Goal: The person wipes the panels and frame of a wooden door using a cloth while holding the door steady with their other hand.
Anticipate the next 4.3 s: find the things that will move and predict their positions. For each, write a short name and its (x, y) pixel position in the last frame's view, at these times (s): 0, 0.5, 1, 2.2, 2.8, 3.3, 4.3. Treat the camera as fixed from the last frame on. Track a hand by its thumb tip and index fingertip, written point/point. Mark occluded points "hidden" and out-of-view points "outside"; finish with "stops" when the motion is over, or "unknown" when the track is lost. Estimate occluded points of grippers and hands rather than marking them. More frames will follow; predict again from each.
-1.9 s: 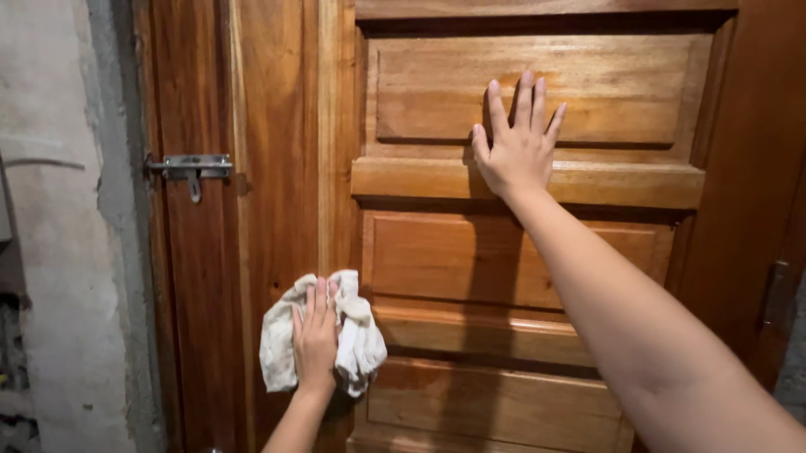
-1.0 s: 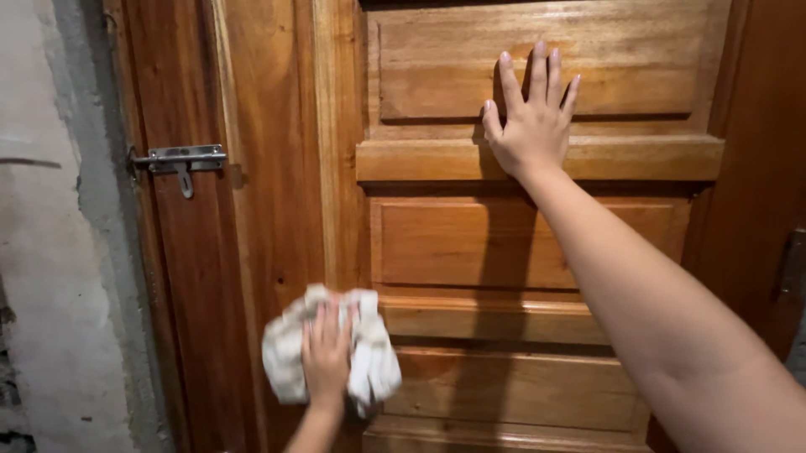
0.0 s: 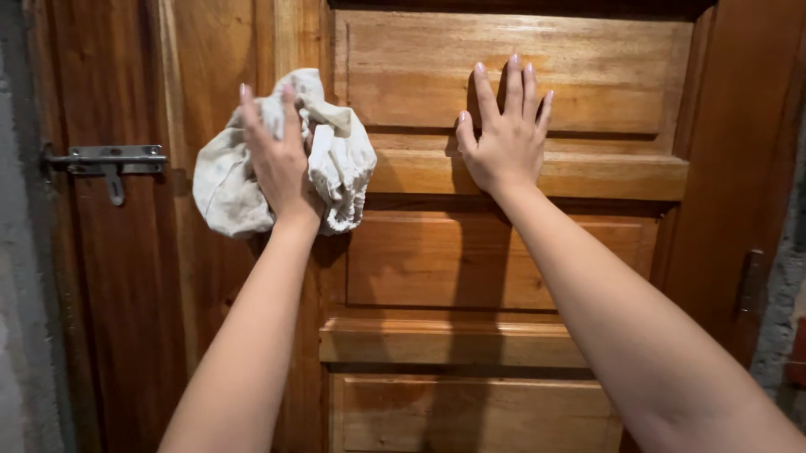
off-white cleaning cloth: (286, 160) (296, 256) (300, 270) (356, 278) (361, 264) (372, 265) (431, 262)
left hand: (325, 131)/(284, 87) (334, 252)/(309, 211) (330, 253)/(333, 226) (375, 246)/(363, 230) (393, 232)/(361, 209) (400, 240)/(392, 221) (479, 249)/(490, 232)

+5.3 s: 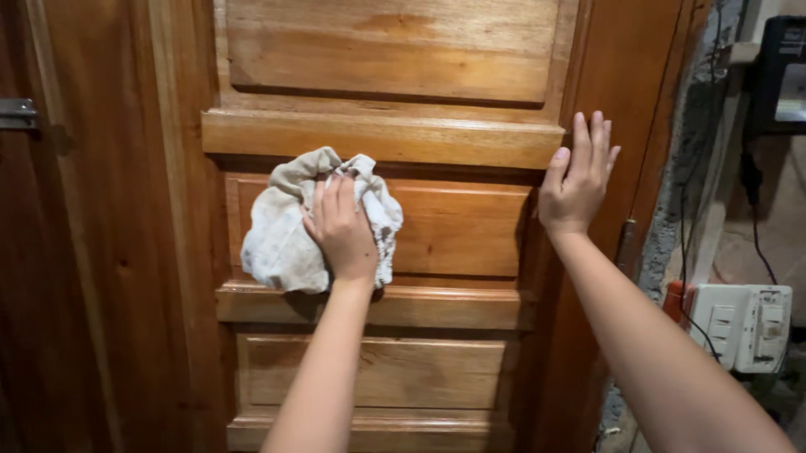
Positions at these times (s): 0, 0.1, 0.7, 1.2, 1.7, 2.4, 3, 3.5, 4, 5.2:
off-white cleaning cloth: (321, 224) (349, 225) (476, 219) (481, 252) (460, 286) (225, 300) (400, 307) (188, 300) (432, 306) (381, 315)
left hand: (358, 199)/(352, 179) (384, 198)/(381, 180) (524, 213)/(531, 196) (524, 270)/(528, 261) (486, 305)/(485, 303) (270, 308)/(288, 291) (434, 306)/(446, 294) (242, 296)/(254, 275) (474, 316)/(479, 309) (442, 307)/(448, 297)

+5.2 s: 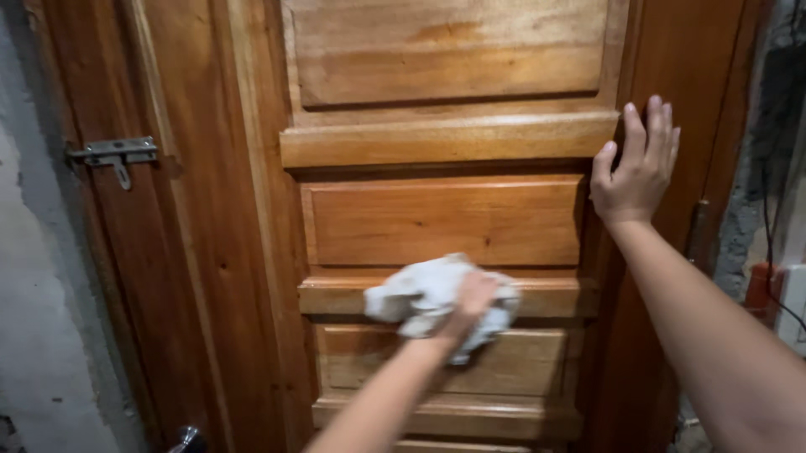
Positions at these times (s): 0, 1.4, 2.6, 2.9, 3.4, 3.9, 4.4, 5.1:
off-white cleaning cloth: (441, 305) (471, 332) (409, 292) (474, 274) (505, 262) (420, 248) (368, 222) (433, 217)
left hand: (500, 296)/(506, 286) (500, 333)/(521, 316) (423, 241)/(415, 226) (465, 206)/(463, 206) (444, 185)/(437, 144) (293, 198)/(267, 160) (291, 202)/(270, 166) (290, 202)/(271, 168)
right hand: (611, 146)/(629, 108) (614, 147)/(628, 109) (443, 330)/(454, 292) (506, 291)/(548, 258) (446, 270)/(464, 216) (365, 259)/(365, 218) (344, 240)/(321, 222) (384, 219)/(424, 192)

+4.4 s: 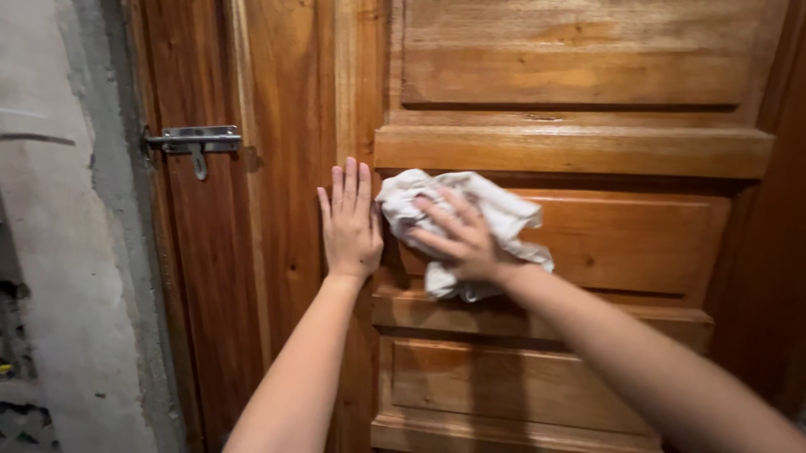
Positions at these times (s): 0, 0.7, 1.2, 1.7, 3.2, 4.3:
off-white cleaning cloth: (462, 232) (538, 231) (428, 243) (464, 303) (580, 322) (703, 320)
left hand: (378, 204)/(362, 165) (376, 204)/(361, 167) (368, 206)/(362, 169) (367, 203)/(362, 168) (403, 220)/(392, 175) (507, 269)/(507, 220)
right hand: (430, 249)/(413, 229) (477, 228)/(532, 203) (393, 261)/(385, 236) (429, 315)/(417, 299) (542, 324)/(531, 313) (680, 327)/(682, 298)

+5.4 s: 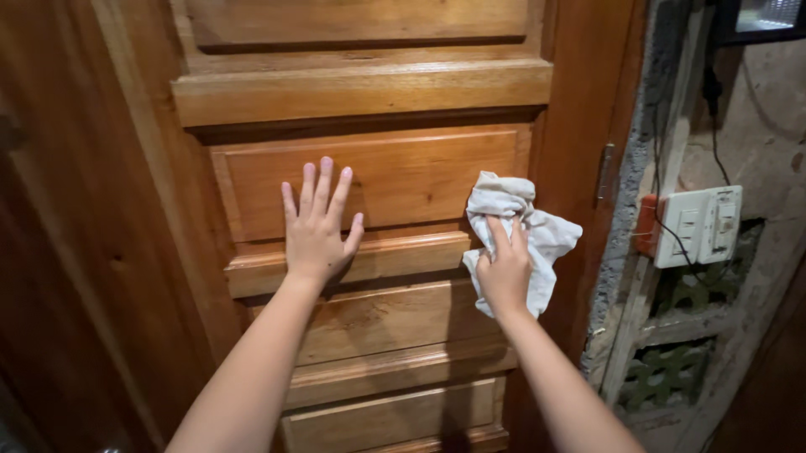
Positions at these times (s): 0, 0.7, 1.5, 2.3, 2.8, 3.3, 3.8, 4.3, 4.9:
off-white cleaning cloth: (518, 243) (316, 151) (247, 209) (196, 132) (143, 163) (87, 162) (5, 117) (52, 243) outside
left hand: (359, 217)/(346, 170) (206, 175)/(147, 126) (208, 236)/(158, 166) (210, 243)/(103, 172) (49, 265)/outside (15, 223)/outside outside outside (23, 174)/outside
right hand: (486, 254)/(487, 218) (322, 197)/(299, 165) (224, 229)/(188, 214) (173, 158)/(144, 144) (122, 174)/(72, 160) (66, 172)/(67, 154) outside (6, 249)/outside outside

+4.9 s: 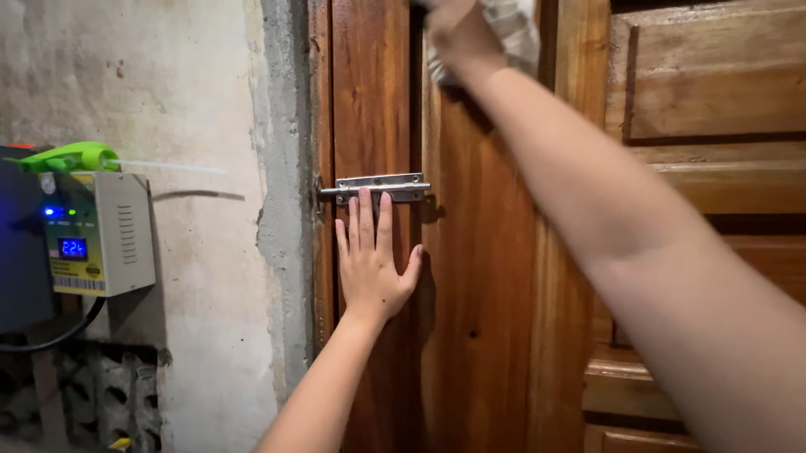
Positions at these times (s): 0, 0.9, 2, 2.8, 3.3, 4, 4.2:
off-white cleaning cloth: (489, 35) (415, 40) (558, 234) (575, 208) (575, 132) outside outside
left hand: (420, 248)/(381, 195) (416, 248)/(388, 198) (447, 202)/(413, 152) (469, 172)/(454, 126) (466, 174)/(456, 127) (602, 218)/(591, 156) (599, 221)/(585, 163)
right hand: (439, 22)/(426, 1) (349, 55)/(323, 53) (530, 231)/(495, 222) (556, 230)/(535, 212) (550, 162)/(522, 135) (771, 173)/(751, 156) (763, 184)/(746, 157)

